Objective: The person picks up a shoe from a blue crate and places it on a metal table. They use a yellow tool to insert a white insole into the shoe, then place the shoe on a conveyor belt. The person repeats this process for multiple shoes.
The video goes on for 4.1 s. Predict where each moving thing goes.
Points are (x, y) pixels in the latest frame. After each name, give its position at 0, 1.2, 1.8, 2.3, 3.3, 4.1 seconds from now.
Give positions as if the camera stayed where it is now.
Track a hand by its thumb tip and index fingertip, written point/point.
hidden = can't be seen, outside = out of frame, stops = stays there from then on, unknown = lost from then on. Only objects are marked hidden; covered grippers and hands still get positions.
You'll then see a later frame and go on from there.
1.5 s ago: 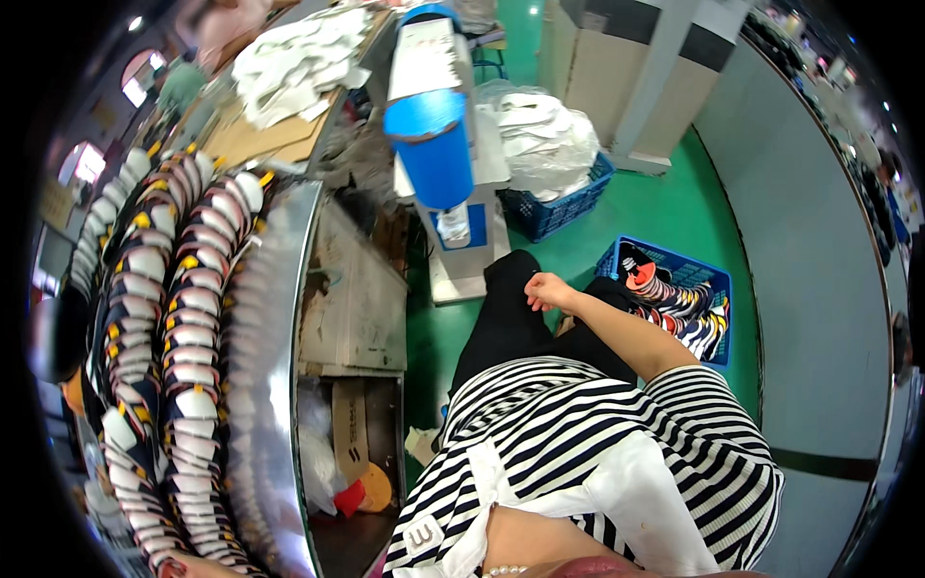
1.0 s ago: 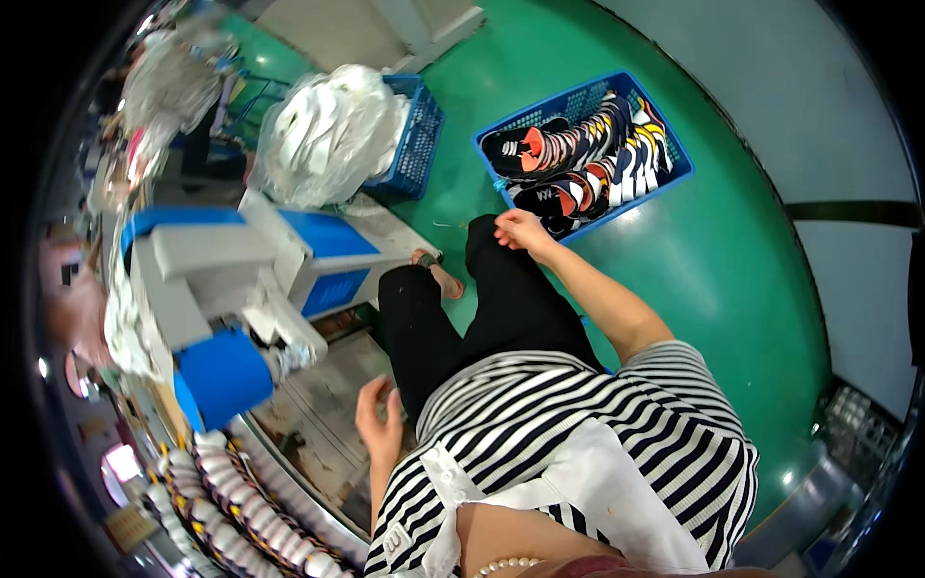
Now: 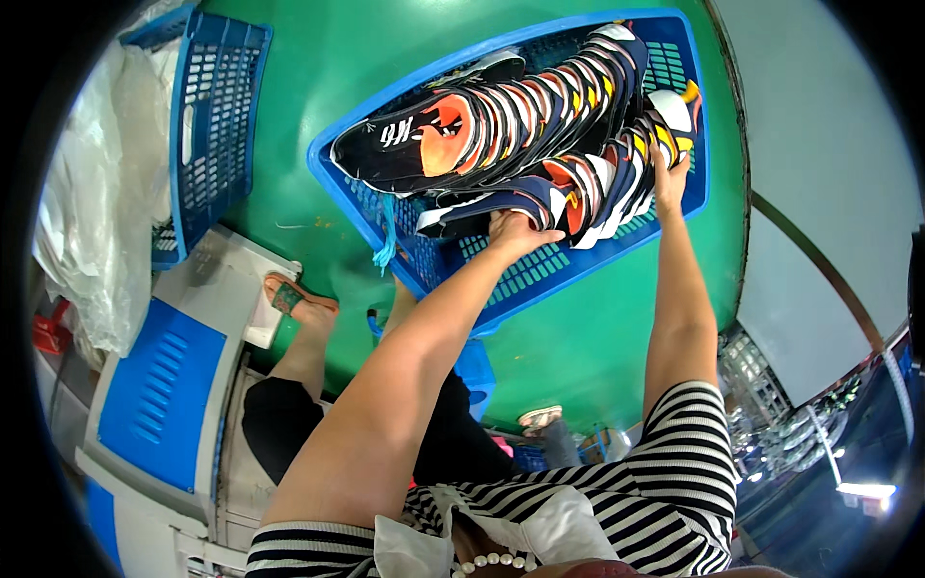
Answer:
long stack of nested shoe uppers: (578, 191) (388, 560) outside outside stops
small bunch of black, white and orange shoe uppers: hidden hidden hidden outside (331, 577) outside
left hand: (556, 236)/(526, 193) outside (373, 573)/(389, 562) outside outside/(267, 573) outside
right hand: (649, 145)/(678, 147) (370, 432)/(360, 416) (377, 577)/(343, 545) outside outside/(276, 577) outside

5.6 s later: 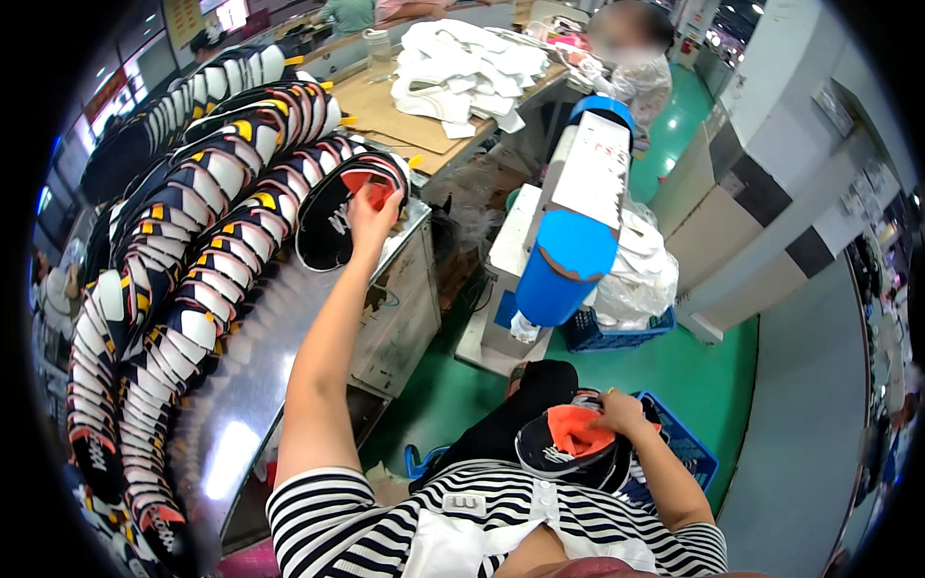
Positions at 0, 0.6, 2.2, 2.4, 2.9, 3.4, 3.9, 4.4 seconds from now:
long stack of nested shoe uppers: (578, 441) (596, 430) stops
small bunch of black, white and orange shoe uppers: hidden (504, 384) (510, 362) (523, 370) (487, 387) (482, 354) (505, 355) (473, 376)
left hand: (408, 196)/(393, 189) (533, 363)/(540, 372) (511, 309)/(511, 311) (511, 299)/(520, 308) (488, 367)/(487, 364) (499, 334)/(495, 325) (508, 313)/(509, 306) (466, 355)/(463, 350)
right hand: (590, 427)/(602, 401) (580, 379)/(602, 355) (537, 329)/(533, 330) (538, 318)/(533, 318) (540, 337)/(535, 343) (509, 353)/(525, 344) (540, 323)/(539, 332) (565, 331)/(554, 345)

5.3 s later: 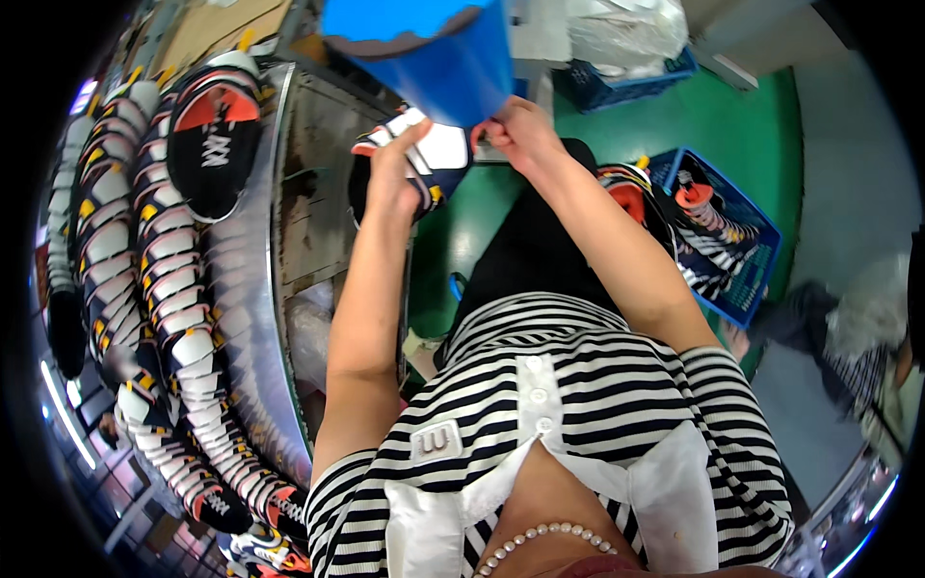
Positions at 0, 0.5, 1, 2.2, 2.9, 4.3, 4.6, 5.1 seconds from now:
long stack of nested shoe uppers: (636, 205) (631, 228) (634, 220) (623, 188) stops
small bunch of black, white and orange shoe uppers: (413, 163) (312, 250) (204, 174) (206, 195) stops
small bunch of black, white and orange shoe uppers: hidden hidden hidden (566, 182) (438, 224) (486, 195) (482, 191) (413, 195)
left hand: (428, 123)/(429, 115) (304, 227)/(286, 210) (230, 97)/(218, 106) (599, 198)/(603, 168) (455, 204)/(467, 194) (429, 106)/(454, 106) (393, 195)/(400, 187) (431, 171)/(426, 161)
right hand: (485, 104)/(489, 106) (624, 201)/(617, 164) (632, 207)/(628, 172) (615, 153)/(646, 128) (497, 149)/(498, 144) (495, 102)/(493, 114) (570, 111)/(559, 117) (473, 165)/(490, 142)

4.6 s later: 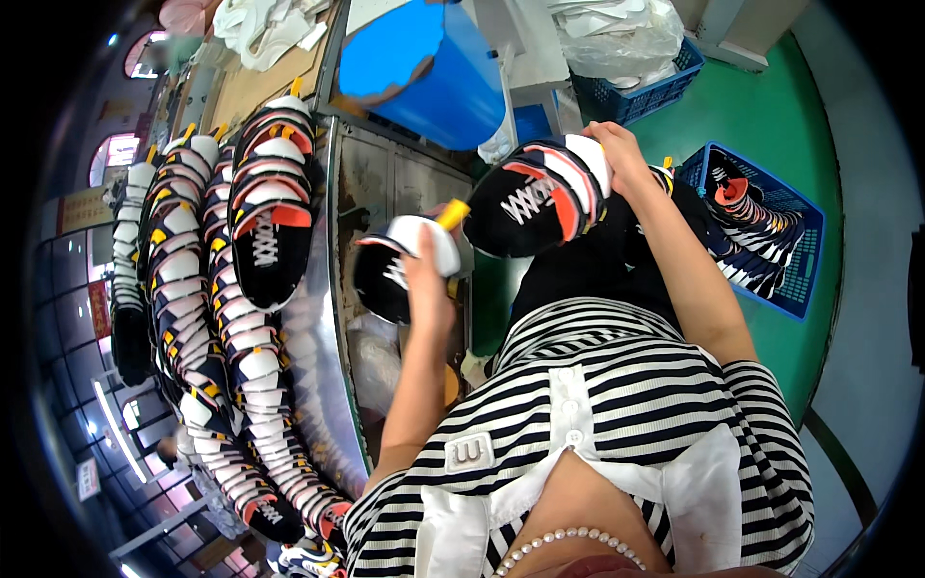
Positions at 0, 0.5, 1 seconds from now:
small bunch of black, white and orange shoe uppers: (513, 210) (451, 219) (485, 202)
left hand: (432, 219)/(440, 214) (461, 195)/(458, 188) (467, 155)/(468, 149)
right hand: (580, 125)/(573, 133) (499, 187)/(513, 165) (502, 133)/(506, 147)

